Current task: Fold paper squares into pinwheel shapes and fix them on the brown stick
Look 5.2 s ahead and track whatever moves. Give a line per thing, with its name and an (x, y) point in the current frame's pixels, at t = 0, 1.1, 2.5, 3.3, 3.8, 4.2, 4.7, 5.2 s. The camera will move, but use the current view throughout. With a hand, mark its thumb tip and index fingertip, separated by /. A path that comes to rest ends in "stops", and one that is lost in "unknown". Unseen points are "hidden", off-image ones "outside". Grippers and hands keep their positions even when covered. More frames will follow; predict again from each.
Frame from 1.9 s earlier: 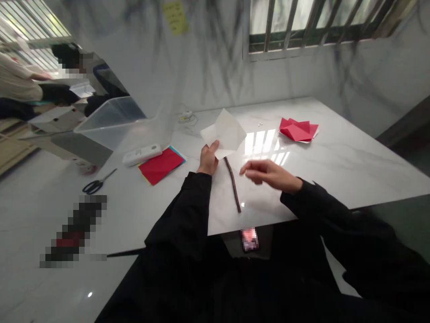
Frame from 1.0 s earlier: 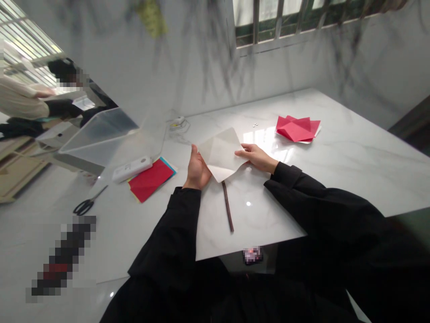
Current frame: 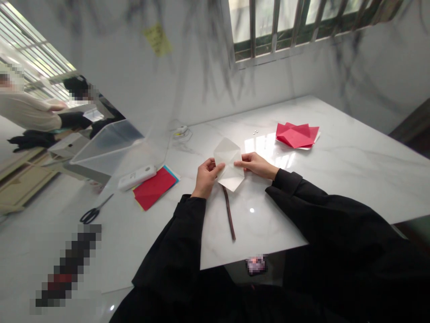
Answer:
white paper square: (229, 164) (238, 156) (231, 157) (231, 158) (225, 153) (225, 153) (225, 153) (232, 158)
left hand: (225, 164)/(222, 160) (226, 171)/(228, 156) (234, 163)/(220, 147) (230, 162)/(211, 148) (221, 158)/(209, 150) (221, 157)/(210, 151) (222, 158)/(212, 150) (229, 162)/(220, 152)
right hand: (234, 164)/(235, 167) (238, 153)/(238, 154) (231, 160)/(233, 165) (230, 169)/(236, 171) (226, 174)/(232, 180) (227, 175)/(231, 180) (227, 172)/(233, 177) (230, 159)/(236, 167)

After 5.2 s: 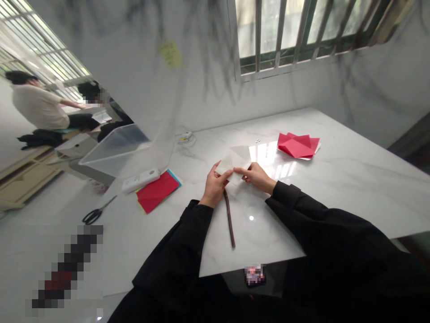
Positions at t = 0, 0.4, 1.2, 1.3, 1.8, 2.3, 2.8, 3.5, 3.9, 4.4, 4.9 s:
white paper square: (234, 164) (237, 167) (232, 169) (232, 169) (232, 169) (229, 172) (221, 168) (216, 171) (220, 172) stops
small metal pin: hidden hidden hidden hidden hidden hidden hidden hidden hidden (246, 162) (224, 172)
left hand: (232, 168)/(223, 158) (232, 171)/(223, 161) (234, 172)/(227, 161) (234, 172)/(228, 162) (230, 171)/(228, 165) (228, 171)/(226, 167) (221, 166)/(219, 164) (214, 168)/(214, 165) (218, 169)/(219, 165) (225, 169)/(224, 167) (224, 168)/(224, 167)
right hand: (233, 166)/(238, 173) (244, 152)/(240, 163) (236, 167)/(239, 172) (236, 167)/(240, 172) (236, 166)/(241, 171) (233, 169)/(243, 175) (252, 151)/(254, 146) (257, 145)/(260, 143) (257, 144)/(258, 144) (244, 160)/(248, 161) (224, 173)/(226, 174)

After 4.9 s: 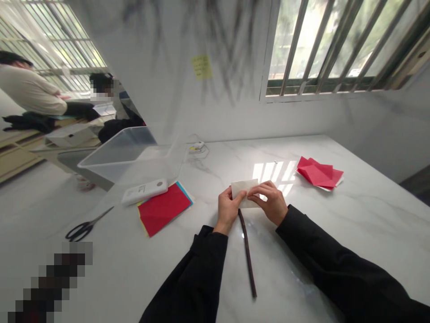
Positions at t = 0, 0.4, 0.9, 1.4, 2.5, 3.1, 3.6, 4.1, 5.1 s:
white paper square: (245, 194) (243, 190) (247, 194) (248, 192) (259, 193) (261, 194) (257, 191) (259, 191) (250, 172)
brown stick: (247, 249) (247, 249) (247, 249) (247, 249) (232, 225) (233, 227) (231, 235) (234, 243) (232, 229)
small metal pin: (247, 195) (248, 193) (248, 193) (248, 193) hidden hidden (258, 192) (260, 190) (251, 172)
left hand: (247, 190)/(245, 188) (248, 190)/(246, 188) (248, 191)/(247, 189) (248, 191)/(248, 189) (246, 195)/(244, 191) (250, 204)/(249, 197) (251, 205)/(249, 202) (254, 208)/(253, 197) (247, 195)/(241, 183)
right hand: (248, 197)/(248, 197) (250, 195)/(249, 194) (249, 195)/(250, 194) (250, 195)/(254, 175) (259, 193)/(258, 191) (259, 192)/(258, 191) (259, 194)/(256, 187) (262, 192)/(258, 182) outside

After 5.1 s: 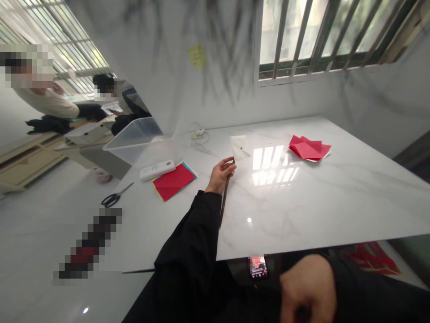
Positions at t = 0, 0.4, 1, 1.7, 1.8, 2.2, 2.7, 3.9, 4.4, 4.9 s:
white paper square: (241, 148) (240, 148) (236, 148) (247, 154) (250, 154) (250, 157) (248, 153) stops
small metal pin: (241, 148) (242, 149) (237, 148) (247, 154) (251, 154) (252, 157) (249, 153) stops
left hand: (238, 166)/(234, 159) (239, 166)/(235, 159) (233, 168)/(234, 161) (240, 173)/(241, 165) (241, 174)/(241, 166) (241, 175)/(242, 167) (239, 173)/(239, 164) stops

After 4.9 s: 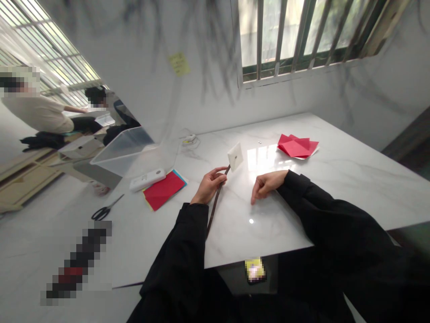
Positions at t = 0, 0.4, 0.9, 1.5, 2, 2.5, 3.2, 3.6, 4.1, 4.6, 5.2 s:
white paper square: (235, 158) (236, 157) (235, 157) (235, 157) (235, 157) (235, 157) (236, 157) (235, 156) (235, 157) (235, 157) (215, 144)
brown stick: (216, 200) (215, 200) (215, 200) (215, 200) (216, 200) (216, 200) (216, 201) (215, 200) (216, 200) (216, 200) (222, 191)
small metal pin: (236, 158) (236, 157) (236, 157) (237, 157) (237, 157) (236, 157) (237, 157) (236, 156) (237, 157) (237, 157) (216, 144)
left hand: (228, 177)/(229, 169) (228, 177)/(228, 169) (228, 177)/(228, 169) (228, 177)/(229, 169) (228, 177)/(228, 169) (228, 177)/(228, 168) (229, 177)/(229, 169) (228, 177)/(229, 169) (228, 177)/(228, 169) (229, 177)/(229, 169) (219, 167)/(218, 162)
right hand: (254, 196)/(248, 195) (251, 168)/(250, 163) (239, 192)/(234, 192) (247, 205)/(236, 207) (260, 159)/(263, 158) (250, 202)/(243, 206) (258, 162)/(267, 149) (247, 210)/(243, 214) (255, 163)/(257, 156) (251, 211)/(247, 218) (239, 191)/(235, 191)

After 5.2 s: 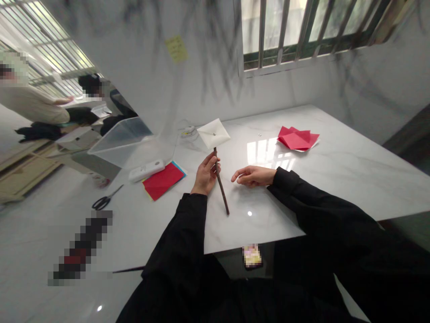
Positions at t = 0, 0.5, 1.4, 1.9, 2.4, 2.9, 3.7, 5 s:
white paper square: (214, 135) (223, 141) (220, 151) (220, 153) (222, 155) (226, 153) (230, 154) (230, 157)
brown stick: (220, 182) (240, 187) (240, 195) (240, 195) (237, 203) (233, 199) (231, 193) (231, 193)
small metal pin: (214, 135) (223, 141) (221, 151) (221, 153) (224, 156) (228, 153) (231, 153) (234, 154)
left hand: (217, 158)/(216, 153) (230, 164)/(230, 160) (221, 154)/(220, 152) (219, 154)/(221, 150) (222, 156)/(225, 150) (223, 155)/(223, 153) (230, 156)/(227, 153) (232, 159)/(228, 155)
right hand: (237, 182)/(233, 183) (229, 177)/(231, 181) (232, 191)/(233, 194) (231, 154)/(230, 158) (229, 158)/(230, 158) (233, 155)/(235, 155) stops

